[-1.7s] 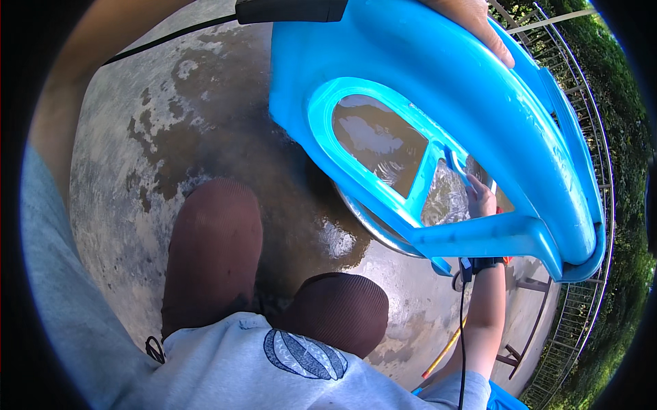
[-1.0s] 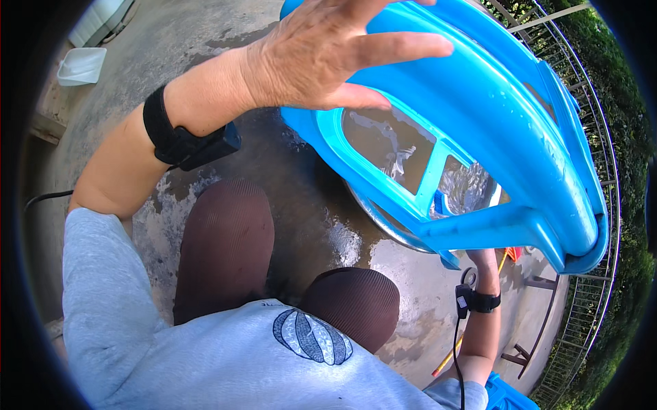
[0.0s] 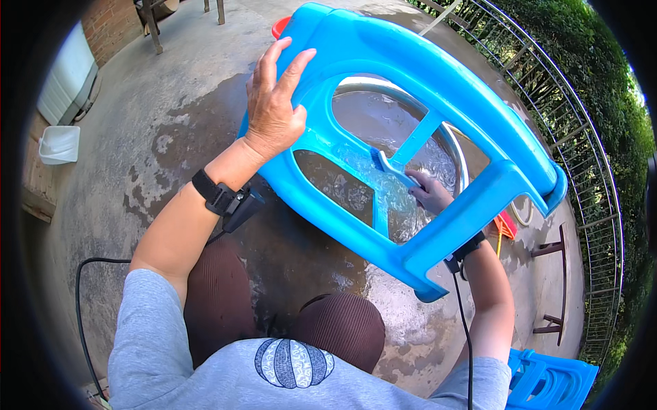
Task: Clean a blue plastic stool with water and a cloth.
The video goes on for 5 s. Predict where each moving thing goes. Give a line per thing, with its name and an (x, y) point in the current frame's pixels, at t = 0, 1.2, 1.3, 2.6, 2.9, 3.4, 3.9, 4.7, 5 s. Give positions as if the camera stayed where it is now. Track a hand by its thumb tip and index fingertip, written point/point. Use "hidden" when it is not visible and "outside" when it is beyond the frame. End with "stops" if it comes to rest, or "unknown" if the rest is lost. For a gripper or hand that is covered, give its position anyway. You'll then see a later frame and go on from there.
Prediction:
blue plastic stool with floral seat: (400, 143) (390, 137) (394, 132) (405, 129) (414, 132) (415, 136) (407, 135) stops
white scrub brush with blue bristles: (395, 170) (389, 170) (380, 160) (382, 161) (358, 138) (402, 175) (440, 148) (390, 178) (410, 157)
left hand: (288, 99)/(313, 52) (254, 114)/(273, 62) (253, 112)/(271, 60) (287, 91)/(329, 40) (295, 84)/(336, 37) (295, 87)/(341, 40) (276, 69)/(327, 20) (270, 80)/(315, 27) (265, 80)/(309, 27)
right hand: (412, 191)/(409, 178) (404, 182)/(402, 177) (395, 176)/(392, 168) (405, 178)/(395, 166) (381, 157)/(370, 144) (412, 196)/(410, 185) (443, 161)/(444, 150) (396, 186)/(395, 189) (413, 171)/(413, 168)

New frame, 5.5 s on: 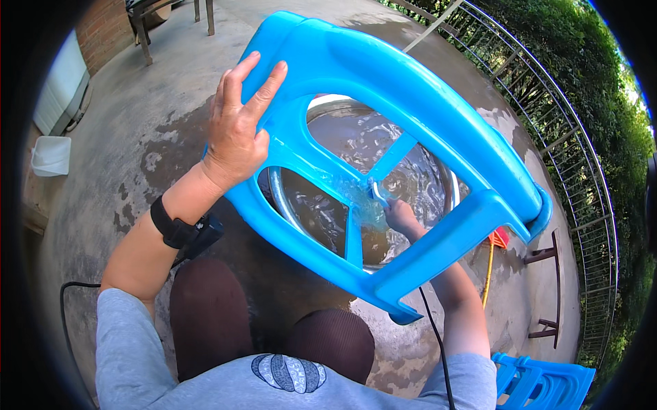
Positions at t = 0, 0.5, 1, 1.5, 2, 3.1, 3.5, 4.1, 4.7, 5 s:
blue plastic stool with floral seat: (380, 159) (361, 170) (363, 173) (365, 178) (381, 174) (399, 155) (401, 155) (394, 156) (395, 164) (378, 163)
white scrub brush with blue bristles: (379, 196) (398, 166) (394, 176) (439, 179) (447, 164) (474, 279) (454, 278) (432, 258) (413, 220) hidden
left hand: (245, 117)/(285, 64) (257, 113)/(291, 67) (263, 100)/(299, 52) (266, 84)/(305, 37) (298, 73)/(330, 31) (424, 117)/(385, 92) (442, 137)/(397, 106) (329, 217)/(328, 202) (332, 239)/(319, 228) (311, 255)/(297, 250)
right hand: (385, 207)/(387, 206) (405, 178)/(408, 169) (402, 188)/(402, 182) (440, 187)/(443, 185) (447, 176)/(450, 171) (479, 301)/(475, 294) (457, 301)/(455, 292) (434, 279)/(434, 269) (418, 249)/(422, 231) (353, 167)/(350, 159)

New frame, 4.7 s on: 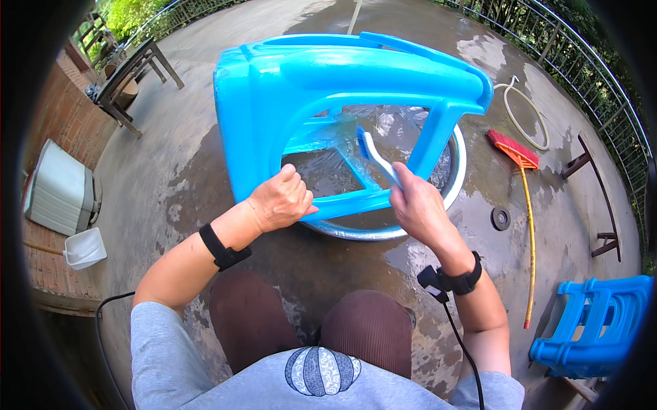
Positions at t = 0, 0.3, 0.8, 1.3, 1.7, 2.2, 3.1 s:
blue plastic stool with floral seat: (339, 118) (323, 124) (285, 136) (267, 136) (258, 141) (248, 140) (257, 149)
white scrub brush with blue bristles: (379, 161) hidden hidden hidden hidden hidden (441, 214)
left hand: (312, 209)/(292, 202) (298, 229)/(281, 229) (269, 232)/(245, 235) (255, 229)/(233, 233) (245, 234)/(224, 237) (243, 238)/(218, 240) (208, 190)/(188, 194)
right hand: (396, 188)/(395, 169) (316, 139)/(314, 133) (309, 129)/(310, 123) (309, 132)/(310, 125) (248, 162)/(246, 159) (297, 147)/(300, 147) (470, 234)/(466, 215)

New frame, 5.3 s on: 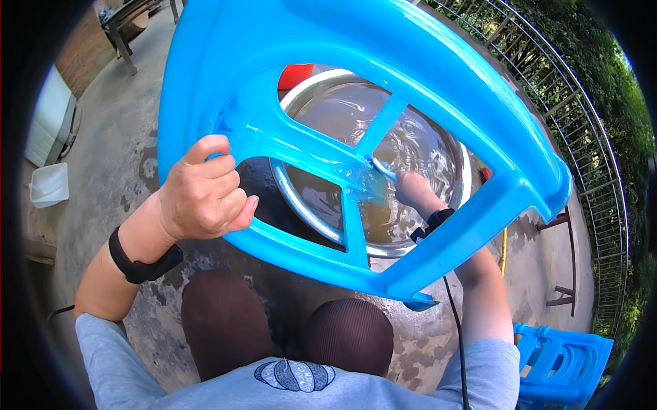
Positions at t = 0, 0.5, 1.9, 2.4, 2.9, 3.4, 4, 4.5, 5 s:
blue plastic stool with floral seat: (349, 143) (350, 138) (369, 144) (397, 136) (450, 132) (436, 127) (404, 121) (414, 119) (430, 118)
white scrub brush with blue bristles: (384, 170) (392, 151) (408, 125) (452, 180) (552, 242) (518, 131) (457, 113) (522, 118) hidden
left hand: (234, 194)/(210, 204) (239, 189)/(215, 200) (258, 190)/(234, 200) (308, 167)/(280, 169) (395, 101)/(370, 90) (227, 105)/(239, 114) (242, 133)/(261, 134) (281, 81)/(310, 87) (336, 24)/(346, 30)
right hand: (395, 175)/(399, 171) (402, 162)/(407, 162) (416, 147)/(416, 138) (478, 187)/(473, 182) (551, 268)/(550, 264) (517, 191)/(524, 179) (461, 152)/(465, 151) (523, 142)/(514, 142) (523, 160)/(514, 154)

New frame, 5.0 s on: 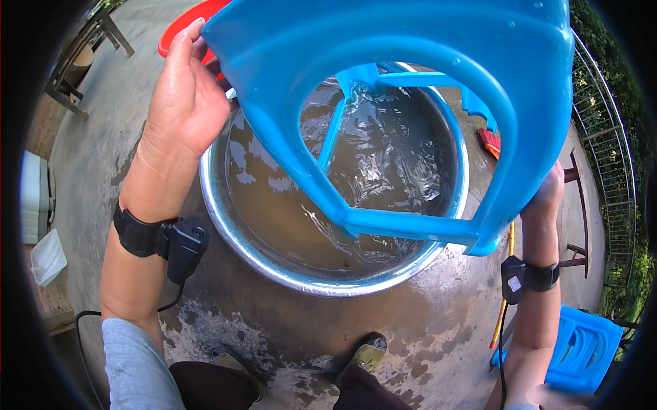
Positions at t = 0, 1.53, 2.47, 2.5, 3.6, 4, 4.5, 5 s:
blue plastic stool with floral seat: (390, 113) (378, 216) (422, 294) (427, 298) (400, 333) stops
white scrub brush with blue bristles: hidden (577, 266) hidden hidden hidden outside (283, 54) (295, 69)
left hand: (196, 22)/(225, 20) (240, 59)/(274, 97) (454, 42)/(452, 95) (465, 49)/(461, 101) (320, 122)/(303, 146) (175, 88)/(173, 91) (182, 56)/(186, 60) (231, 14)/(233, 14)
right hand: (540, 147)/(527, 139) (560, 348)/(537, 344) outside outside unknown

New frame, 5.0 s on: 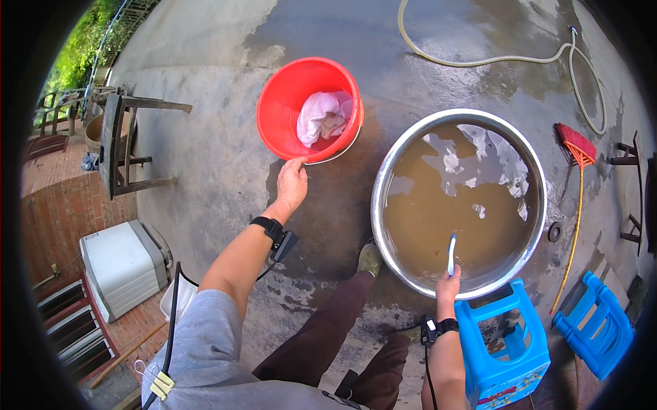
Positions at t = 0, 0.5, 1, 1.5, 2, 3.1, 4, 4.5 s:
pale pink-white cloth: (323, 117) (323, 117) (323, 117) (324, 114) (314, 108) (249, 71) (233, 64) (217, 32)
left hand: (304, 168)/(303, 159) (312, 179)/(311, 148) (321, 173)/(309, 143) (312, 125)/(306, 117) (296, 117)/(304, 117) (240, 69)/(261, 73) (226, 41)/(251, 45) (234, 17)/(263, 21)
right hand: (446, 272)/(458, 264) (415, 282)/(424, 275) (413, 286)/(415, 283) (388, 255)/(389, 253) (344, 206)/(343, 206) (231, 59)/(231, 66) (237, 28)/(260, 29) (178, 46)/(213, 19)

